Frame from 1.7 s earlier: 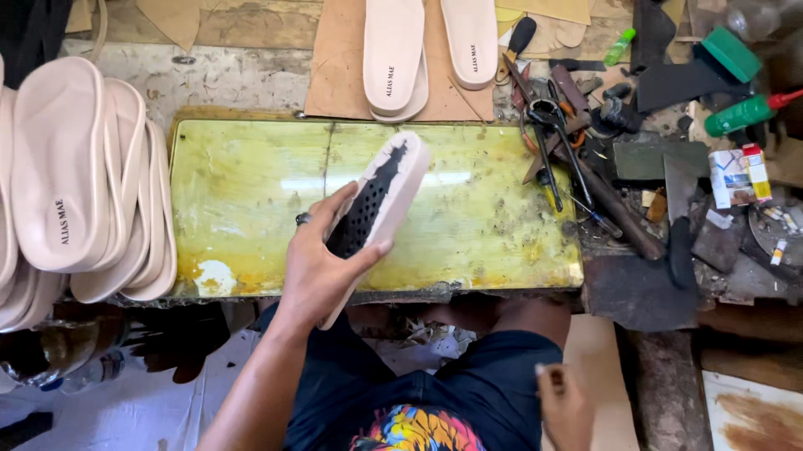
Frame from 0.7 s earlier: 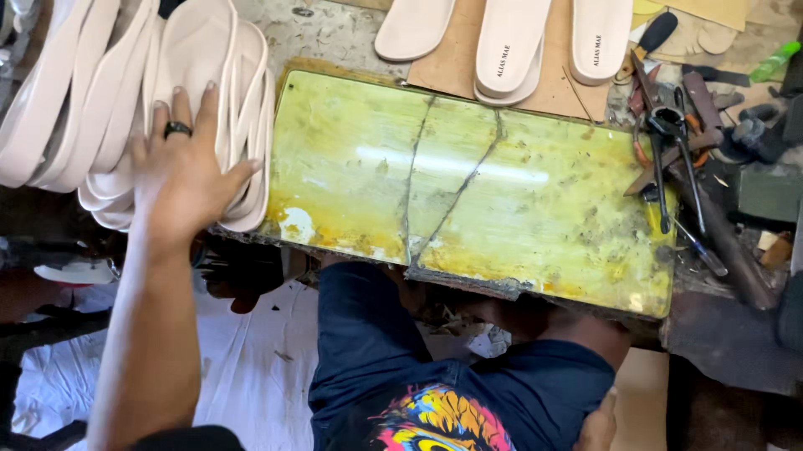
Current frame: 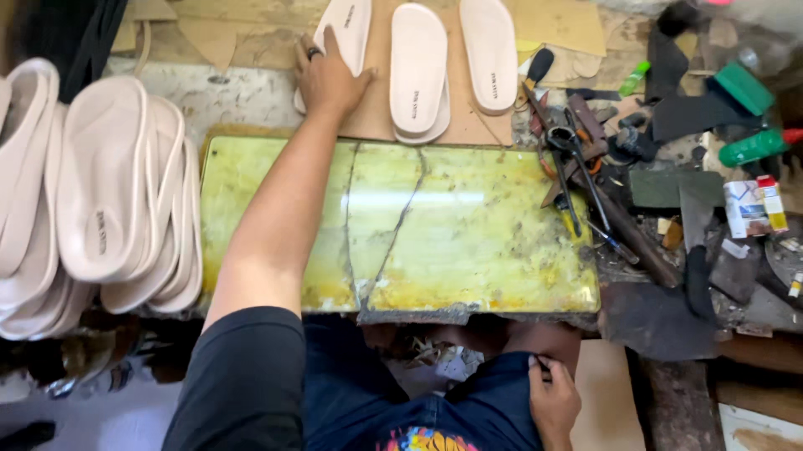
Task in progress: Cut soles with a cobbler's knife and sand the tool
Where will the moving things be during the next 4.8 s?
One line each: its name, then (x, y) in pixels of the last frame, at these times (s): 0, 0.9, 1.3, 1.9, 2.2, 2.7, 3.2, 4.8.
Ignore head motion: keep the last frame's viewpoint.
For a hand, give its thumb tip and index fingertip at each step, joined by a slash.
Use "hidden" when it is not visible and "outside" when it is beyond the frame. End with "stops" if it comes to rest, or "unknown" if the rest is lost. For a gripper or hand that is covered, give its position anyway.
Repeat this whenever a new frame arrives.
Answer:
beige sole with black underside: (341, 38) (422, 97) stops
beige sole with black underside: (103, 178) (103, 178) (93, 160) (284, 202) (399, 281) (403, 267) stops
black-handled cobbler's knife: (696, 248) (696, 248) (696, 248) (696, 248) (696, 248) (696, 243) (695, 239) (728, 183)
left hand: (372, 71)/(325, 29) (231, 136)/(171, 90) (121, 169)/(89, 136) (243, 218)/(239, 180) (401, 259)/(416, 241) (435, 336)/(440, 286) (433, 352)/(444, 300) (288, 336)/(272, 329)
right hand: (533, 362)/(538, 360) (548, 361)/(546, 358) (539, 347)/(544, 348) (561, 406)/(556, 418) (599, 382)/(583, 400) (642, 226)/(644, 216) (683, 250)/(700, 225) (707, 194)/(726, 167)

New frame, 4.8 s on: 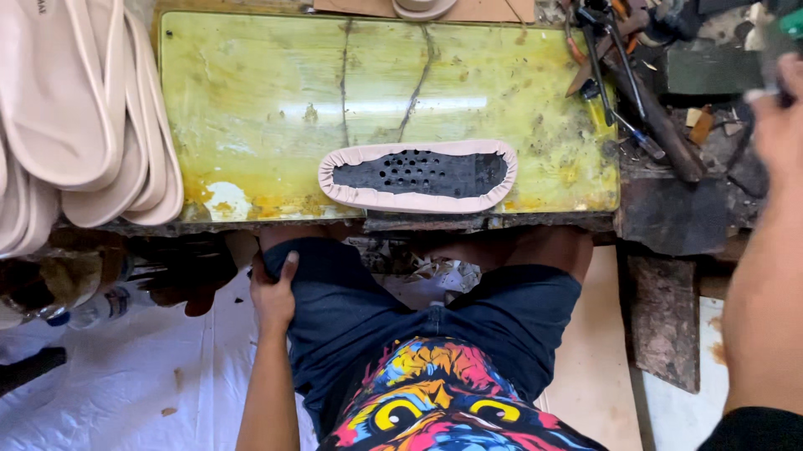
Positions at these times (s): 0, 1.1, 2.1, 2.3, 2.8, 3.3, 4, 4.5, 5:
black-handled cobbler's knife: (778, 78) (772, 228) (640, 314) (679, 271) (586, 307) (565, 228) (676, 282) (738, 311) (704, 365)
left hand: (293, 256)/(274, 250) (300, 254)/(284, 245) (283, 251)/(275, 253) (293, 279)/(283, 241) (435, 322)/(447, 289) (559, 305)/(554, 309) (513, 329)/(513, 333) (368, 282)/(377, 282) (386, 277)/(392, 267)
right hand: (752, 91)/(782, 57) (754, 261)/(794, 226) (630, 321)/(634, 299) (698, 266)/(662, 265) (587, 309)/(563, 297) (576, 244)/(636, 210) (696, 255)/(707, 252) (741, 289)/(739, 280) (706, 335)/(698, 320)

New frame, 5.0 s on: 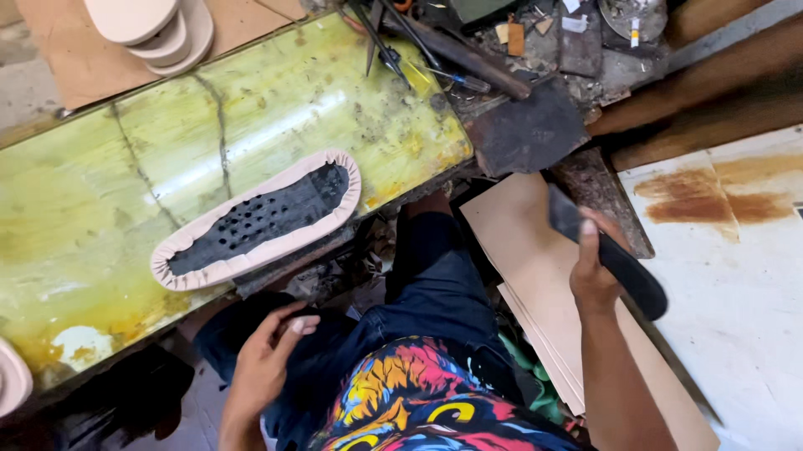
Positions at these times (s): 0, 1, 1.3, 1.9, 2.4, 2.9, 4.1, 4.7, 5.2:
beige sole with black underside: (257, 220) (257, 220) (257, 220) (251, 213) (215, 132) (215, 134) (235, 138) (223, 154) (154, 209)
black-handled cobbler's knife: (606, 251) (586, 276) (516, 119) (404, 134) (451, 119) (293, 97) (335, 134) (359, 180) (357, 202)
left hand: (298, 322)/(306, 306) (295, 345)/(301, 332) (332, 300)/(318, 272) (200, 262)/(119, 223) (164, 123)/(89, 82) (195, 98)/(124, 67) (200, 96)/(156, 87) (166, 111)/(125, 113) (99, 205)/outside
right hand: (593, 225)/(584, 214) (574, 262)/(577, 264) (474, 105)/(462, 121) (359, 143)/(356, 145) (385, 127)/(368, 131) (237, 133)/(245, 140) (282, 159)/(285, 169) (301, 187)/(301, 194) (297, 205)/(303, 211)

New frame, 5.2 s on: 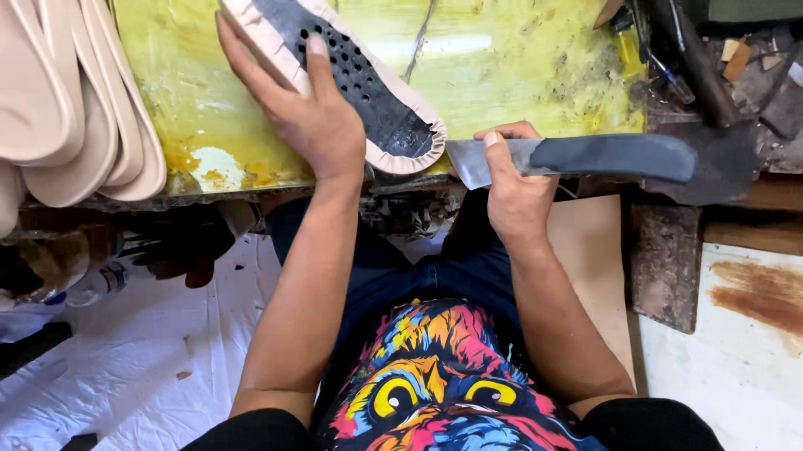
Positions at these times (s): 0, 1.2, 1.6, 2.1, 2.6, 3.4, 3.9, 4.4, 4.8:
beige sole with black underside: (341, 73) (354, 129) (360, 149) (381, 189) (414, 231) (429, 183) (433, 185) (435, 186) (409, 39)
black-handled cobbler's knife: (555, 157) (574, 52) (579, 96) (577, 134) (569, 110) (545, 45) (566, 95) (620, 140) (612, 116)
left hand: (310, 44)/(221, 23) (372, 187)/(365, 113) (386, 201)/(373, 136) (414, 221)/(376, 173) (416, 236)/(387, 201) (410, 187)/(384, 153) (422, 197)/(389, 163) (430, 213)/(386, 173) (396, 37)/(374, 6)
right hand: (490, 133)/(487, 142) (498, 75)/(496, 85) (505, 98)/(499, 109) (506, 132)/(501, 141) (492, 129)/(491, 140) (476, 74)/(474, 72) (489, 104)/(491, 113) (538, 134)/(538, 132) (527, 103)/(530, 81)

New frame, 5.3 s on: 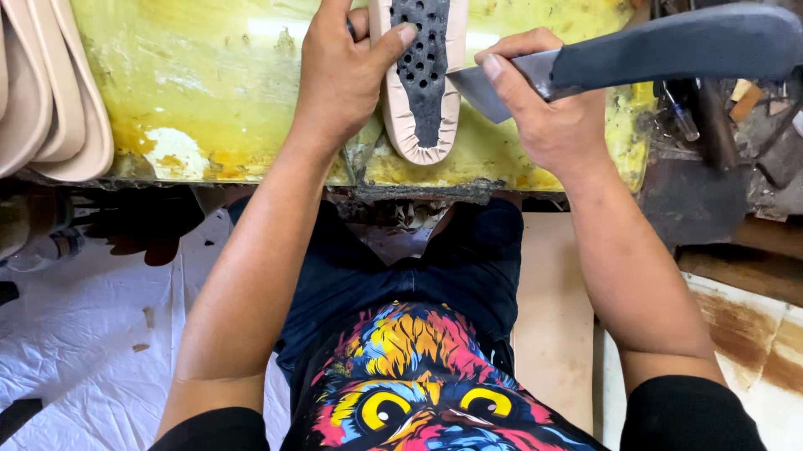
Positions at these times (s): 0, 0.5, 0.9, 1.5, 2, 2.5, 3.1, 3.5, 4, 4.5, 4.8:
beige sole with black underside: (420, 48) (417, 46) (419, 54) (419, 66) (401, 67) (314, 70) (333, 135) (352, 159) (349, 169) (363, 193) (389, 220)
black-handled cobbler's knife: (590, 65) (590, 72) (588, 107) (580, 169) (569, 202) (546, 235) (596, 65) (568, 64) (597, 131) (588, 181) (600, 136)
left hand: (408, 30)/outside (407, 28)/(389, 16) (405, 27)/(386, 28) (404, 34)/(381, 43) (381, 47)/(346, 22) (339, 103)/(293, 99) (363, 161)/(387, 156) (380, 204)/(384, 137) (380, 202)/(383, 144) (395, 216)/(389, 166) (415, 243)/(368, 151)
right hand: (490, 60)/(490, 59) (490, 74)/(488, 82) (495, 93)/(496, 99) (498, 135)/(492, 137) (494, 162)/(490, 161) (481, 192)/(482, 189) (508, 86)/(509, 93) (492, 91)/(497, 102) (509, 128)/(506, 132) (510, 154)/(506, 158) (507, 138)/(507, 141)

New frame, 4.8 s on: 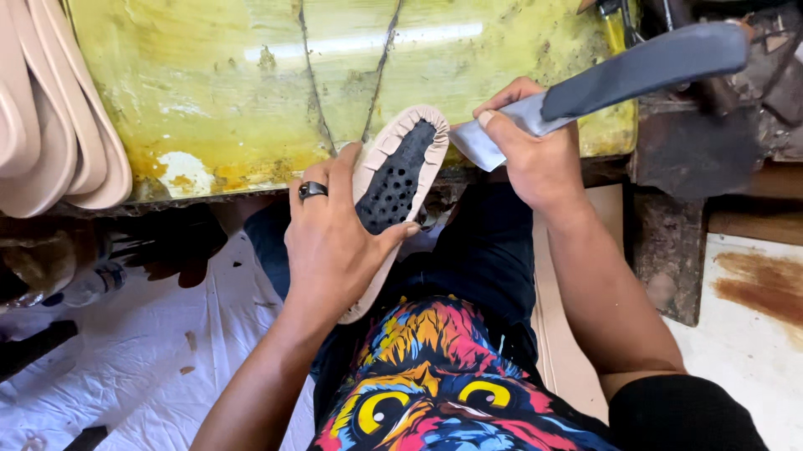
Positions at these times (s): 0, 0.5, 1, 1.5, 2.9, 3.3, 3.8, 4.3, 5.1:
beige sole with black underside: (384, 209) (407, 183) (415, 175) (422, 180) (413, 125) outside outside outside outside
black-handled cobbler's knife: (575, 98) outside (566, 45) (569, 85) (664, 228) (720, 209) (706, 246) (626, 130) (791, 43)
left hand: (413, 228)/(355, 147) (384, 139)/(374, 118) (391, 139)/(379, 117) (393, 143)/(380, 124) (362, 80)/(347, 59) outside outside (636, 209)/(647, 194) (419, 257)/(424, 231)
right hand: (486, 115)/(486, 118) (462, 38)/(463, 43) (474, 64)/(480, 69) (482, 97)/(483, 100) (615, 200)/(607, 194) (663, 177)/(655, 174) (656, 203)/(646, 199) (653, 58)/(641, 26) (790, 60)/outside

